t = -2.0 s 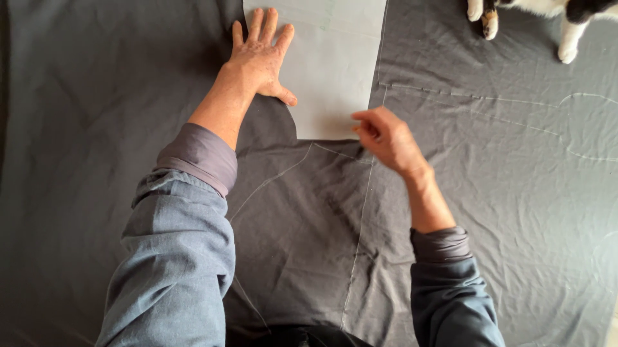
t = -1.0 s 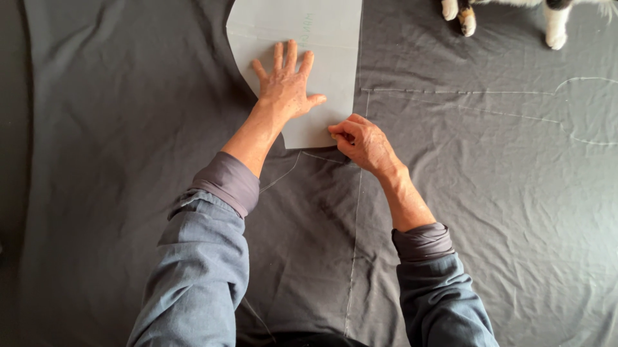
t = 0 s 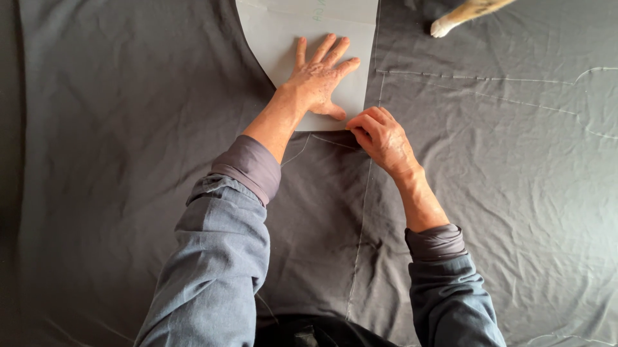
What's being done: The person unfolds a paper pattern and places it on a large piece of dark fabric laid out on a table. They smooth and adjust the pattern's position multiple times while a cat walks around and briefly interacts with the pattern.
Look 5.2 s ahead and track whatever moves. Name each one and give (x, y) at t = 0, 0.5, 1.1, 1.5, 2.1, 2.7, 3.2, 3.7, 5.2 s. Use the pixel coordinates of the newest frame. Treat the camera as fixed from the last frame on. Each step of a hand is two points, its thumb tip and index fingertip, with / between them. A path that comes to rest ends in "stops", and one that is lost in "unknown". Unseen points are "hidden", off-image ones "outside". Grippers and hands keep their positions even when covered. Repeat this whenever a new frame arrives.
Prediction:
small piece of tailor's chalk: hidden (368, 120) (363, 127) (361, 119) (366, 90) (374, 39) hidden hidden hidden
left hand: (341, 120)/(355, 61) (352, 119)/(354, 62) (358, 118)/(361, 57) (360, 118)/(361, 58) (357, 121)/(361, 57) (356, 118)/(363, 57) (357, 118)/(363, 56) stops
right hand: (355, 127)/(350, 128) (371, 125)/(370, 123) (361, 135)/(363, 127) (360, 129)/(364, 122) (366, 95)/(369, 89) (370, 44)/(379, 35) (379, 14)/(384, 9) outside outside

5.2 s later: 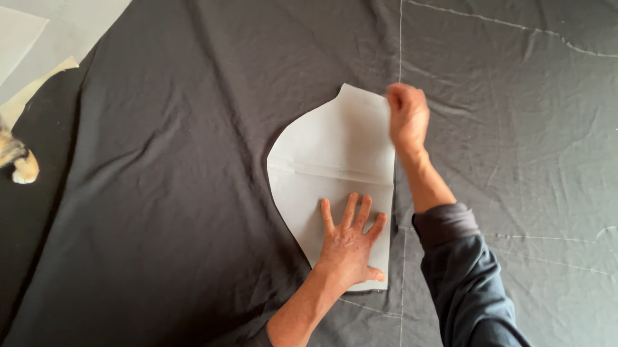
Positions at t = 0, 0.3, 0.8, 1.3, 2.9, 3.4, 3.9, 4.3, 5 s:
small piece of tailor's chalk: hidden hidden hidden (300, 228) hidden hidden (286, 140) outside hidden
left hand: (384, 280)/(382, 216) (382, 278)/(382, 215) (377, 260)/(361, 220) (372, 251)/(367, 240) (375, 252)/(367, 219) (350, 242)/(330, 222) (378, 260)/(375, 221) (374, 249)/(359, 220) outside
right hand: (394, 102)/(397, 106) (360, 117)/(360, 112) (362, 115)/(360, 113) (300, 238)/(299, 224) (277, 186)/(282, 181) (274, 162)/(275, 161) (280, 145)/(281, 138) outside outside

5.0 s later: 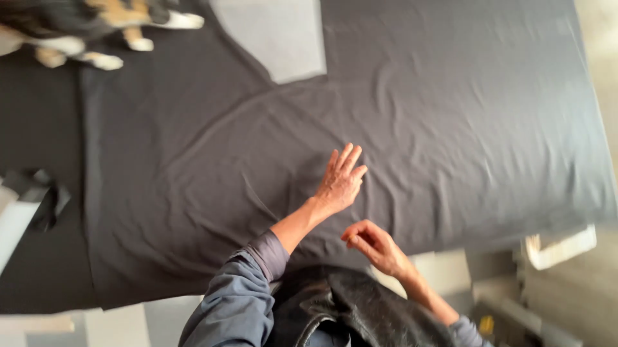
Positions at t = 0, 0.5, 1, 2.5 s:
left hand: (359, 180)/(364, 167) (416, 240)/(428, 231) (503, 245)/(519, 232) outside
right hand: (351, 240)/(347, 237) (415, 306)/(409, 296) (531, 323)/(525, 312) outside

